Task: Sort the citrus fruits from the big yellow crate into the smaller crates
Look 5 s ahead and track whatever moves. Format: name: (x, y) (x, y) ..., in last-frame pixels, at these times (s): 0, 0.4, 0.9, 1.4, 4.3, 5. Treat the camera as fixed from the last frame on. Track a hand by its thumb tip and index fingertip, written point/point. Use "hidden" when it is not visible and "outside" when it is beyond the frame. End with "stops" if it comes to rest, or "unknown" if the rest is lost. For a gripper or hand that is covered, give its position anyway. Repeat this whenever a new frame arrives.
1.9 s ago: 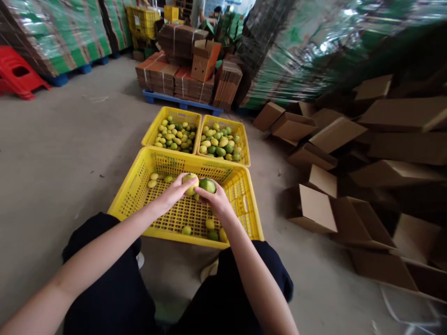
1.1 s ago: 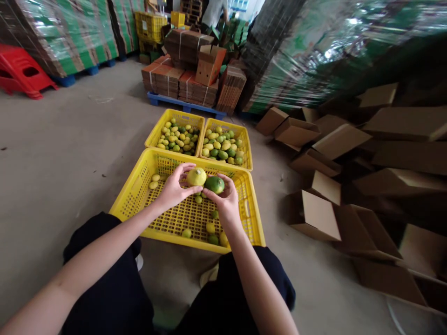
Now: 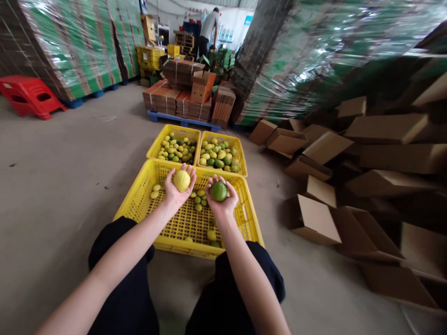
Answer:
round yellow lemon: (182, 181) (192, 185) (192, 184) (193, 186) hidden hidden
left hand: (176, 169)/(184, 163) (190, 174)/(195, 165) (191, 174)/(195, 166) (193, 174)/(197, 171) (200, 155)/(201, 159) unknown
right hand: (225, 181)/(221, 178) (222, 181)/(217, 182) (222, 181)/(217, 182) (224, 180)/(221, 178) (216, 216)/(216, 213) (214, 225)/(213, 224)

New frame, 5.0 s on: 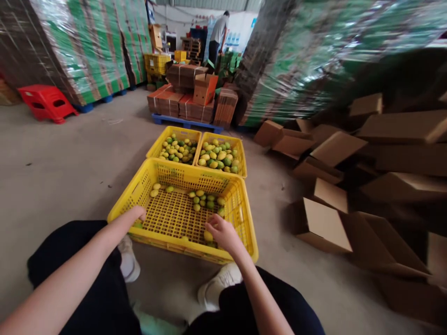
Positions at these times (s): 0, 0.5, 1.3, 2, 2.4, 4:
greenish-yellow lemon: (200, 193) (200, 193) (194, 204) (188, 217) (212, 219) (212, 217)
right hand: (204, 223)/(204, 222) (201, 246)/(194, 235) (185, 270)/(183, 253) (195, 258)/(193, 236) (204, 223)/(211, 208) (218, 215)/(199, 205)

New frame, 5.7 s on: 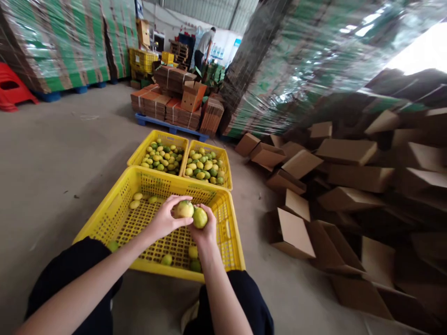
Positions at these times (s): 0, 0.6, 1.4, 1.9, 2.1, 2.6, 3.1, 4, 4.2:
greenish-yellow lemon: hidden (189, 212) (197, 201) (193, 205) (192, 204) (184, 211) (192, 204) (198, 215) (196, 215)
large half-green, half-yellow lemon: (184, 209) (174, 200) (181, 193) (176, 196) (177, 195) (174, 198) (175, 196) (175, 210) (173, 208)
left hand: (193, 219)/(194, 198) (183, 201)/(180, 195) (187, 207)/(183, 184) (171, 193)/(177, 191) (172, 191)/(179, 189) (178, 193)/(180, 194) (181, 204)/(177, 190) (171, 200)/(179, 188) (172, 199)/(178, 187)

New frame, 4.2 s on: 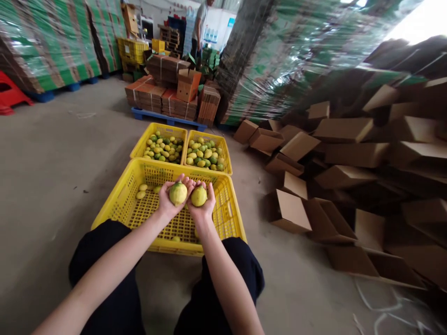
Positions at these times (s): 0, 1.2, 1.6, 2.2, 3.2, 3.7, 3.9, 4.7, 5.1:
large half-green, half-yellow lemon: (178, 193) (156, 178) (166, 199) hidden hidden hidden hidden hidden hidden
left hand: (176, 184)/(181, 173) (151, 170)/(157, 161) (165, 194)/(167, 191) unknown

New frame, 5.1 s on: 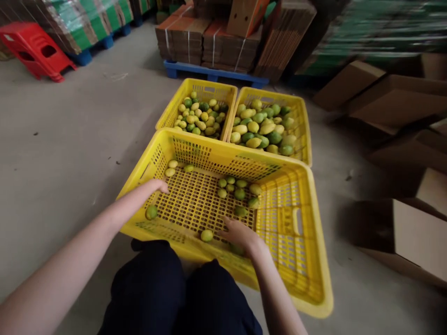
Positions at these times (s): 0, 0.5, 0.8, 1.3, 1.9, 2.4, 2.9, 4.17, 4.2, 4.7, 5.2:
smooth yellow lemon: (170, 172) (170, 170) (171, 169) (166, 189) (144, 214) (145, 192) (228, 152) (213, 164) (213, 163) (191, 166) (230, 175)
small yellow-green lemon: hidden hidden hidden hidden hidden (233, 187) (293, 166) (259, 173) (259, 172) (240, 172) hidden
left hand: (174, 185)/(170, 187) (180, 172)/(176, 164) (182, 175)/(177, 167) (171, 197)/(164, 188) (151, 216)/(144, 204) (152, 196)/(148, 186) (214, 139)/(239, 119) (229, 193)/(222, 134) (229, 193)/(221, 134) (176, 140)/(202, 146) (215, 151)/(222, 161)
right hand: (220, 230)/(220, 219) (217, 224)/(217, 213) (217, 227)/(217, 216) (219, 226)/(221, 218) (231, 191)/(230, 185) (233, 183)/(234, 185) (349, 165)/(300, 151) (246, 191)/(283, 169) (245, 191)/(283, 168) (253, 167)/(244, 152) (204, 171)/(236, 147)

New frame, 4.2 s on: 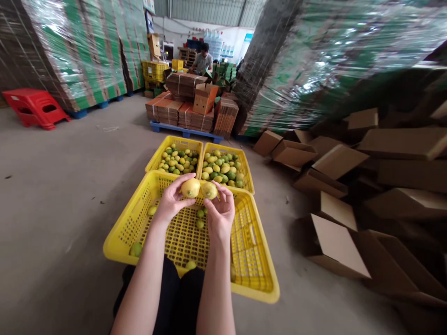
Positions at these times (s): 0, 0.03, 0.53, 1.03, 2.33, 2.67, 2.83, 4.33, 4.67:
smooth yellow lemon: (191, 188) (191, 188) (179, 191) (199, 194) (210, 190) (214, 194) (217, 198) (229, 209) (221, 207)
small yellow-green lemon: (209, 191) (209, 191) (204, 193) hidden (193, 187) (199, 185) (202, 187) hidden hidden
left hand: (198, 201)/(193, 175) (198, 200)/(193, 175) (172, 178)/(185, 180) (191, 183)/(195, 189) (188, 177)/(194, 182) (201, 183)/(198, 179) (198, 182)/(199, 183) unknown
right hand: (204, 198)/(217, 189) (204, 199)/(217, 189) (208, 190)/(205, 183) (187, 192)/(201, 181) (214, 195)/(214, 189) (208, 192)/(213, 187) (212, 190)/(217, 193) (236, 201)/(232, 204) (227, 201)/(221, 202)

